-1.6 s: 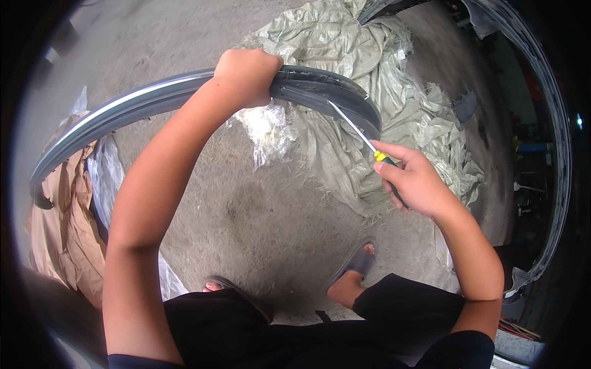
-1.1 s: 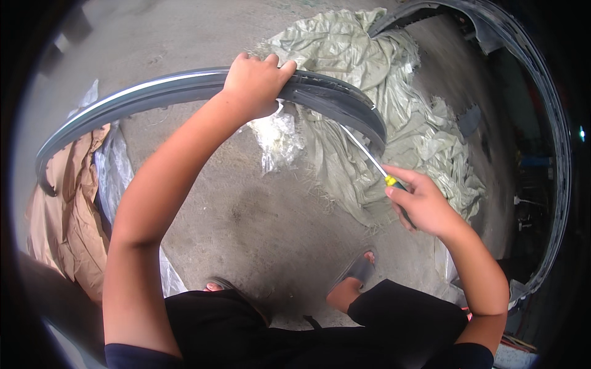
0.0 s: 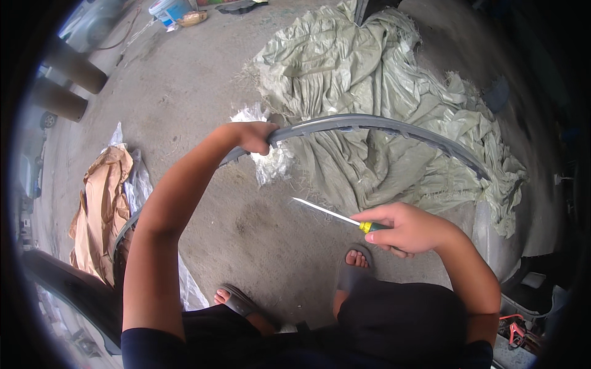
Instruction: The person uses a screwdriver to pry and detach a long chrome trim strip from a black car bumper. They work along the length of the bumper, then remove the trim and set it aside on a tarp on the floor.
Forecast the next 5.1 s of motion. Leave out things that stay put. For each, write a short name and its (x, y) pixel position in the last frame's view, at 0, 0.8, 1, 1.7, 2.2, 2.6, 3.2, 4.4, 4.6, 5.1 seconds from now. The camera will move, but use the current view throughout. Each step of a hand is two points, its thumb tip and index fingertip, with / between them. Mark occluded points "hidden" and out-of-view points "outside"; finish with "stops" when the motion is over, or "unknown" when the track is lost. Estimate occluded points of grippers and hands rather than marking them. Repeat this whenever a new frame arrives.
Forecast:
long curved gray bumper trim strip: (263, 137) (277, 155) (276, 157) (271, 154) (253, 139) (240, 98) (222, 108) (214, 177) (188, 178) (204, 181)
screwdriver with green and yellow handle: (358, 224) (359, 158) (355, 139) (356, 135) (381, 144) (346, 158) (265, 180) (273, 192) (303, 174) (282, 145)
left hand: (265, 154)/(273, 139) (271, 168)/(287, 164) (271, 169)/(287, 166) (269, 165)/(288, 163) (252, 144)/(279, 144) (245, 115)/(243, 100) (246, 99)/(233, 104) (276, 158)/(276, 143) (204, 176)/(197, 157) (173, 207)/(171, 196)
right hand: (370, 240)/(353, 221) (369, 167)/(365, 157) (363, 150)/(358, 141) (367, 139)/(358, 131) (395, 162)/(387, 139) (358, 171)/(362, 160) (272, 190)/(276, 182) (283, 202)/(284, 189) (310, 180)/(310, 169) (298, 148)/(288, 137)

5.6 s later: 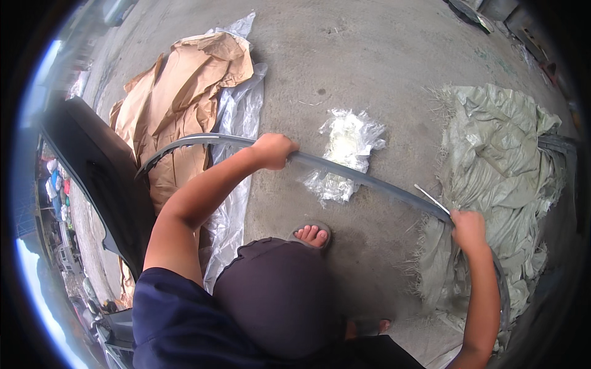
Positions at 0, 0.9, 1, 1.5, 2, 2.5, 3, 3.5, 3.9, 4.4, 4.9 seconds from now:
long curved gray bumper trim strip: (346, 173) (384, 177) (386, 179) (413, 207) (285, 189) (561, 116) hidden (556, 239) (542, 325) (529, 294) (525, 300)
screwdriver with green and yellow handle: (448, 212) (457, 200) (458, 202) (458, 222) (505, 225) (540, 242) (531, 288) (553, 257) (519, 324) (485, 341) (499, 289)
left hand: (281, 158)/(288, 154) (288, 146)/(296, 140) (286, 146)/(293, 140) (283, 147)/(286, 141) (293, 101)/(297, 91) (405, 31)/(409, 21) (498, 114)/(507, 107) (406, 8)/outside (525, 203)/(528, 196) (519, 240)/(521, 238) (460, 209)/(472, 211)
right hand: (459, 223)/(458, 219) (459, 214)/(464, 204) (459, 214)/(465, 206) (468, 230)/(469, 230) (511, 238)/(515, 232) (537, 261)/(544, 255) (525, 297)/(528, 296) (545, 270)/(546, 273) (513, 331)/(514, 331) (482, 342)/(482, 341) (495, 293)/(501, 290)

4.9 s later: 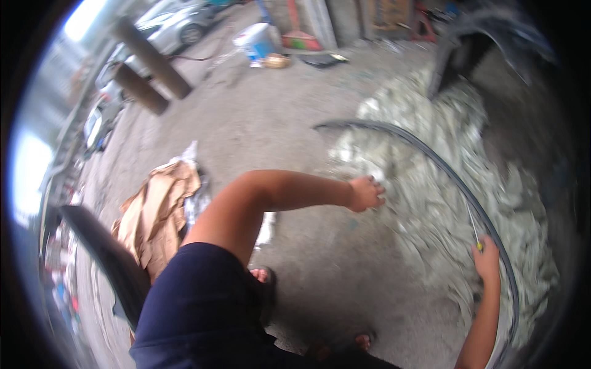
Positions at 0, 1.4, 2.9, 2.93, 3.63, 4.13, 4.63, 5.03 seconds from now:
long curved gray bumper trim strip: (457, 181) (457, 181) (457, 181) (457, 181) (457, 181) (457, 181) (471, 233) (467, 227)
screwdriver with green and yellow handle: (478, 241) (345, 172) (356, 220) (356, 215) (410, 305) (349, 270) (406, 290) (448, 301)
crumpled pale green woven tarp: (452, 189) (452, 189) (431, 204) (430, 204) (425, 203) (468, 227) (484, 248) (493, 259)
left hand: (368, 205)/(383, 200) (344, 166)/(345, 168) (279, 171)/(280, 167) (279, 172)/(280, 168) (329, 167)/(329, 165) (402, 184)/(404, 175) (469, 231)/(474, 220) (463, 222)/(470, 213)
right hand: (476, 248)/(483, 240) (347, 172)/(348, 166) (355, 228)/(352, 224) (356, 223)/(352, 218) (410, 310)/(413, 302) (353, 284)/(353, 284) (396, 264)/(397, 258) (446, 316)/(445, 312)

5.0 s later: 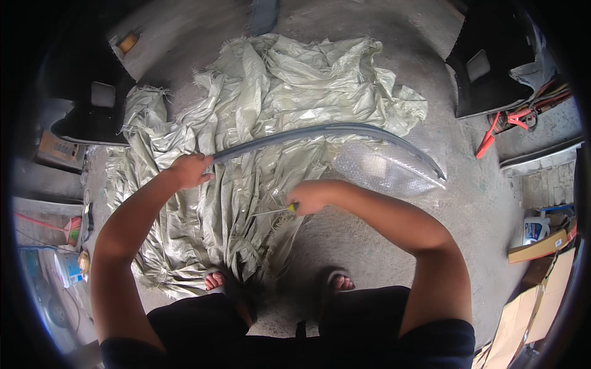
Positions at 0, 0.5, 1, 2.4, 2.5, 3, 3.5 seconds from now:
long curved gray bumper trim strip: (238, 149) (256, 144) (261, 141) (279, 183) (283, 180) (264, 139) (269, 139)
screwdriver with green and yellow handle: (287, 208) (367, 225) (359, 217) (382, 184) (380, 181) (394, 143) (408, 136)
left hand: (211, 175)/(209, 160) (246, 157)/(238, 146) (252, 152)/(243, 144) (303, 183)/(294, 159) (304, 191)/(297, 166) (294, 151)/(292, 146) (294, 157)/(291, 145)
right hand: (302, 214)/(302, 211) (374, 237)/(372, 225) (367, 232)/(365, 220) (389, 195)/(388, 184) (386, 193)/(384, 181) (401, 155)/(391, 151) (417, 146)/(403, 134)

